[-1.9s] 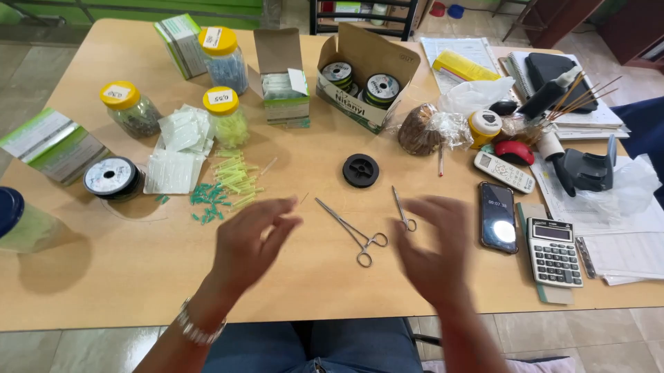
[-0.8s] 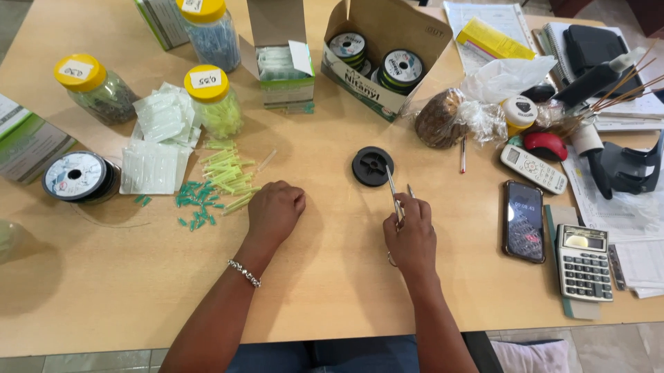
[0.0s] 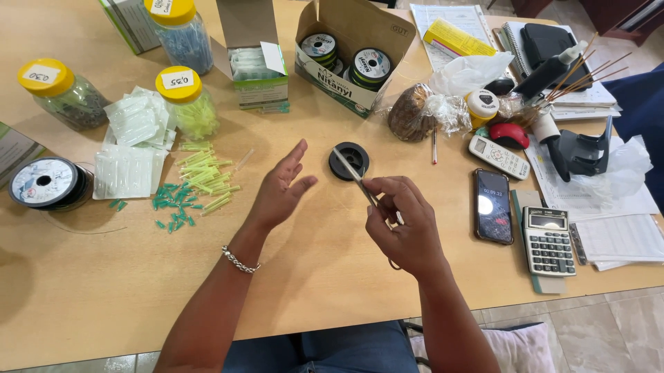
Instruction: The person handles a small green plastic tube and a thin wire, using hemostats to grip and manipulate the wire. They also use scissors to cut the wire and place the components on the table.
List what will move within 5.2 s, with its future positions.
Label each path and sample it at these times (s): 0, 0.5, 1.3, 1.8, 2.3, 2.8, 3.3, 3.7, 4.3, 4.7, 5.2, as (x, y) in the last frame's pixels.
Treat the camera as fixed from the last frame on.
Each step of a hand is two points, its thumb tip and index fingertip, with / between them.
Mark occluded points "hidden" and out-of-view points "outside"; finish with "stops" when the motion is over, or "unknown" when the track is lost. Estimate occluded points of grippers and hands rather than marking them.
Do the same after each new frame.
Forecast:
steel hemostat forceps: (366, 194) (358, 214) (347, 205) (382, 194) (351, 206) (349, 214) stops
thin needle with yellow-green thread: hidden hidden (321, 181) (291, 157) (292, 174) (301, 184) (301, 194) (301, 192) (283, 191) (305, 191) (302, 191)
left hand: (318, 181)/(304, 141) (331, 188)/(334, 164) (331, 189)/(334, 177) (291, 165)/(290, 157) (292, 180)/(290, 172) (301, 196)/(300, 187) (300, 199)/(301, 195) (299, 198)/(301, 194) (269, 176)/(272, 161) (299, 207)/(306, 196) (298, 201)/(304, 187)
right hand: (374, 207)/(367, 183) (369, 226)/(360, 204) (365, 221)/(353, 198) (390, 210)/(386, 183) (364, 225)/(364, 203) (304, 179)/(301, 175) (302, 184)/(301, 188) (301, 183)/(299, 182) (288, 197)/(286, 193) (306, 182)/(303, 180) (305, 186)/(304, 185)

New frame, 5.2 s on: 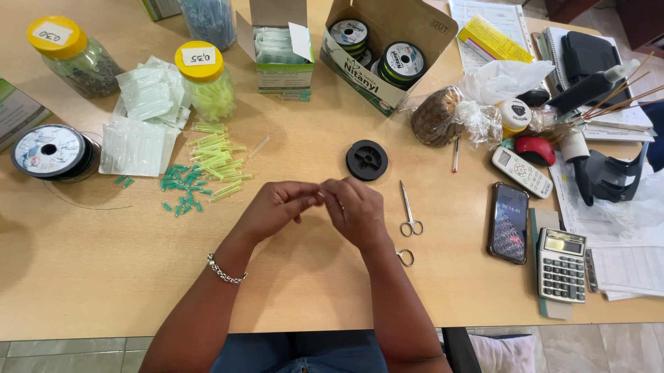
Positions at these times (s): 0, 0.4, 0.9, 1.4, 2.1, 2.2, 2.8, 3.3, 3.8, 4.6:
thin needle with yellow-green thread: (321, 192) (306, 190) (309, 190) (331, 193) (323, 190) (331, 196) (315, 186) (315, 179) (315, 184) (320, 215)
left hand: (314, 201)/(321, 187) (301, 181)/(303, 163) (299, 187)/(305, 171) (319, 207)/(326, 200) (316, 197)/(323, 190) (319, 207)/(325, 199) (314, 185)/(315, 186) (311, 188)/(318, 185) (309, 189)/(313, 187) (319, 222)/(318, 191)
right hand: (325, 188)/(324, 186) (312, 197)/(311, 196) (313, 196)/(312, 195) (336, 182)/(333, 182) (330, 185)/(328, 186) (335, 181)/(332, 182) (322, 189)/(319, 190) (321, 188)/(320, 190) (321, 188)/(320, 192) (321, 229)/(320, 213)

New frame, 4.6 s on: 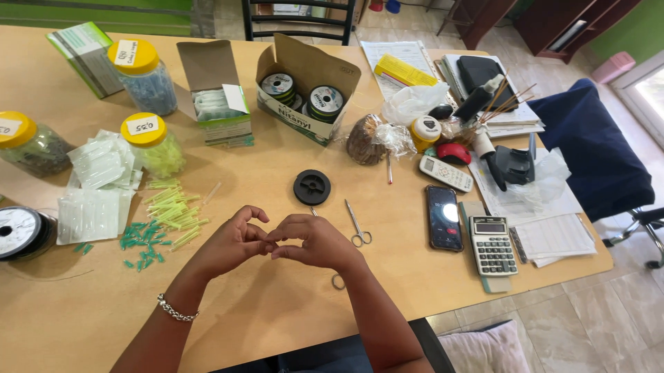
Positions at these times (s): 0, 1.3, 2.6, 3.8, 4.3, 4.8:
thin needle with yellow-green thread: (270, 242) (285, 227) (240, 257) (271, 218) (262, 234) (258, 236)
left hand: (272, 249)/(268, 223) (278, 234)/(278, 235) (238, 261)/(240, 258) (253, 224)/(260, 219) (253, 234)/(258, 228) (254, 236)/(257, 228)
right hand: (270, 253)/(267, 240) (280, 246)/(286, 222) (243, 258)/(239, 254) (282, 216)/(281, 216) (272, 231)/(271, 232) (267, 234)/(264, 235)

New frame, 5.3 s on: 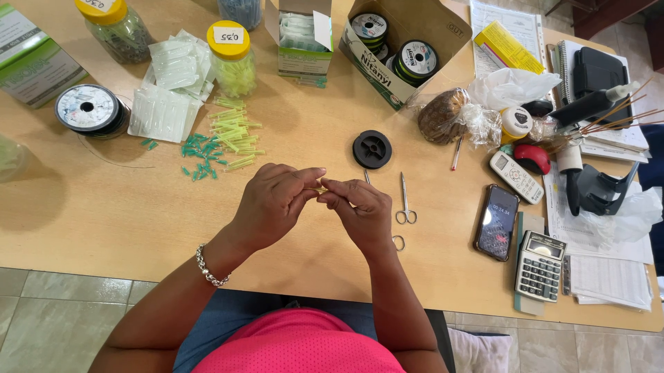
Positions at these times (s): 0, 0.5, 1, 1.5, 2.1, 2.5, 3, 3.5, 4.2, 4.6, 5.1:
thin needle with yellow-green thread: (321, 186) (322, 183) (331, 193) (335, 199) (337, 197) (334, 196) (326, 193) (317, 195) (310, 193) hidden hidden
left hand: (319, 188)/(320, 174) (314, 184)/(323, 177) (326, 195)/(327, 199) (330, 201)/(330, 201) (332, 203)/(331, 204) (330, 198)/(328, 198) (324, 198)/(326, 197) (311, 196)/(323, 178) (303, 194)/(308, 191) (244, 142)/(238, 137) (310, 89)/(311, 86)
right hand: (321, 193)/(324, 184) (332, 192)/(338, 174) (330, 201)/(332, 183) (337, 202)/(338, 193) (342, 201)/(344, 196) (337, 200)/(339, 195) (332, 195)/(330, 192) (324, 195)/(323, 193) (319, 195)/(312, 192) (316, 190)/(311, 184) (316, 187)/(314, 185)

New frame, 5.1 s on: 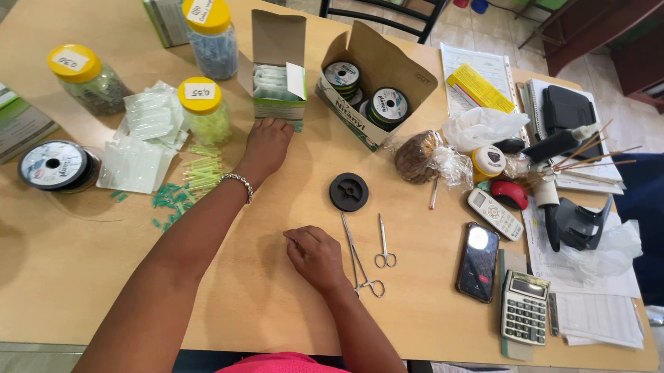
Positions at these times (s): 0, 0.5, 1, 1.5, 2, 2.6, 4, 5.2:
black spool of green line: (349, 192) (349, 192) (349, 192) (345, 186) (318, 232) (326, 241) (419, 245) (364, 220)
needle with green plastic hub: hidden (282, 152) (283, 159) (274, 224) (259, 227) stops
left hand: (286, 136)/(287, 132) (275, 161)/(274, 164) (277, 158)/(277, 158) (266, 227)/(272, 219) (305, 275)/(304, 242) (281, 276)/(292, 270) (136, 220)/(141, 213) (55, 219)/(67, 223)
right hand: (289, 239)/(286, 238) (293, 237)/(292, 235) (315, 229)/(312, 223) (330, 201)/(359, 165) (301, 263)/(344, 207) (335, 253)/(353, 228) (420, 262)/(435, 234) (343, 176)/(348, 174)

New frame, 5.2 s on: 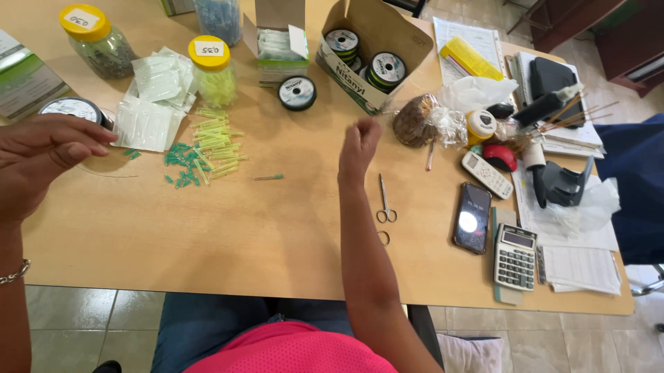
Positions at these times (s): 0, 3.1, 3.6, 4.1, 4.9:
left hand: (89, 142)/(99, 149) (234, 172)/(239, 177) unknown
right hand: (347, 127)/(351, 124) (272, 193)/(269, 161) (346, 163)/(340, 160) (336, 172)/(332, 165) (357, 191)/(356, 179)

